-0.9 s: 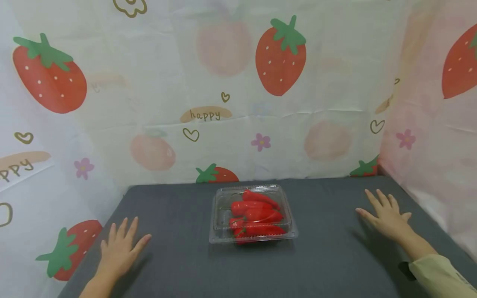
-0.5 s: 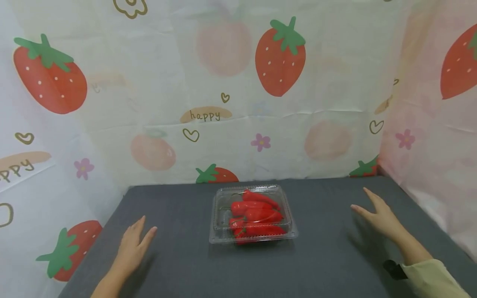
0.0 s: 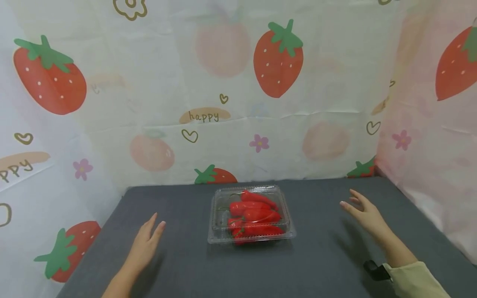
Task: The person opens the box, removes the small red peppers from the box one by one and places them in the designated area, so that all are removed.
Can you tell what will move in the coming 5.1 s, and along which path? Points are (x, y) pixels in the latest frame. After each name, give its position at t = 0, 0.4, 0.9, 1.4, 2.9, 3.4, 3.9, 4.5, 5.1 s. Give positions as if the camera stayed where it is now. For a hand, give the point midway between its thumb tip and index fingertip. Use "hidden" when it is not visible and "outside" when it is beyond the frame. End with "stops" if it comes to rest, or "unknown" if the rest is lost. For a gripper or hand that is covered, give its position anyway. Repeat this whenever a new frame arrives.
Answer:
left hand: (162, 213) (166, 210) (172, 210) (177, 210) (197, 211) (203, 210) (211, 210) stops
right hand: (336, 192) (332, 192) (321, 191) (316, 192) (298, 200) (291, 203) (284, 208) (279, 208) (278, 214)

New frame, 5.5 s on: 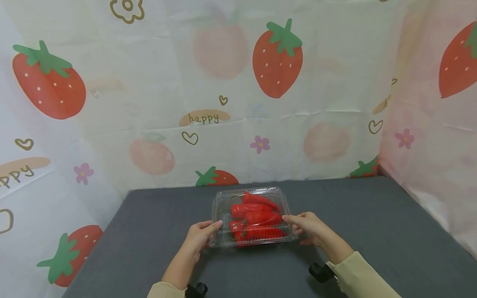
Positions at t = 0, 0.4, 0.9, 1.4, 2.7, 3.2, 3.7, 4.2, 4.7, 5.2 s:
left hand: (215, 217) (222, 219) (220, 218) (218, 217) (219, 226) (220, 233) (222, 233) (220, 230) (212, 227) (212, 225)
right hand: (281, 217) (283, 216) (283, 218) (281, 222) (285, 228) (284, 230) (284, 229) (284, 227) (286, 226) (286, 221)

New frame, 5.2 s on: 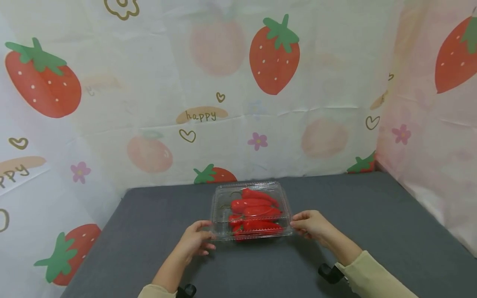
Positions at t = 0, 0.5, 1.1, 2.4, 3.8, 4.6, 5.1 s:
right hand: (284, 218) (284, 213) (285, 209) (283, 193) (281, 178) (280, 170) (278, 165)

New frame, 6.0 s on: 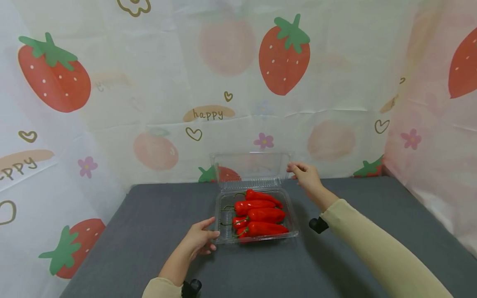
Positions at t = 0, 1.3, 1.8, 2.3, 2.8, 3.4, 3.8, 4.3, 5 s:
right hand: (282, 164) (279, 171) (278, 170) (278, 173) (279, 176) (278, 181) (281, 182) (278, 183) (266, 202)

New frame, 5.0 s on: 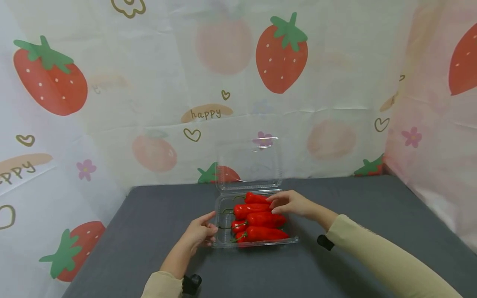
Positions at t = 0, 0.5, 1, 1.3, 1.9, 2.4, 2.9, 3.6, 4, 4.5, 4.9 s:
small red pepper: (265, 220) (265, 220) (264, 221) (264, 220) (264, 218) (268, 209) (276, 203) (290, 196) (298, 193) (305, 192) (309, 191)
right hand: (265, 202) (261, 209) (259, 213) (258, 214) (258, 210) (262, 202) (270, 195) (282, 188) (289, 185) (296, 183) (300, 183)

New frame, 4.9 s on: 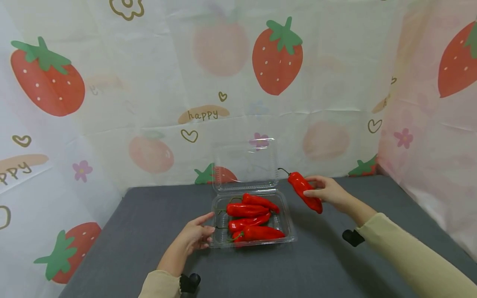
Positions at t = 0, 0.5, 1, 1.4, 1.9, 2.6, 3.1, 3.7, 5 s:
small red pepper: (305, 191) (309, 192) (308, 194) (307, 197) (307, 201) stops
right hand: (296, 183) (301, 185) (302, 188) (301, 192) (301, 193) (301, 195) (304, 195) (309, 194) (296, 192)

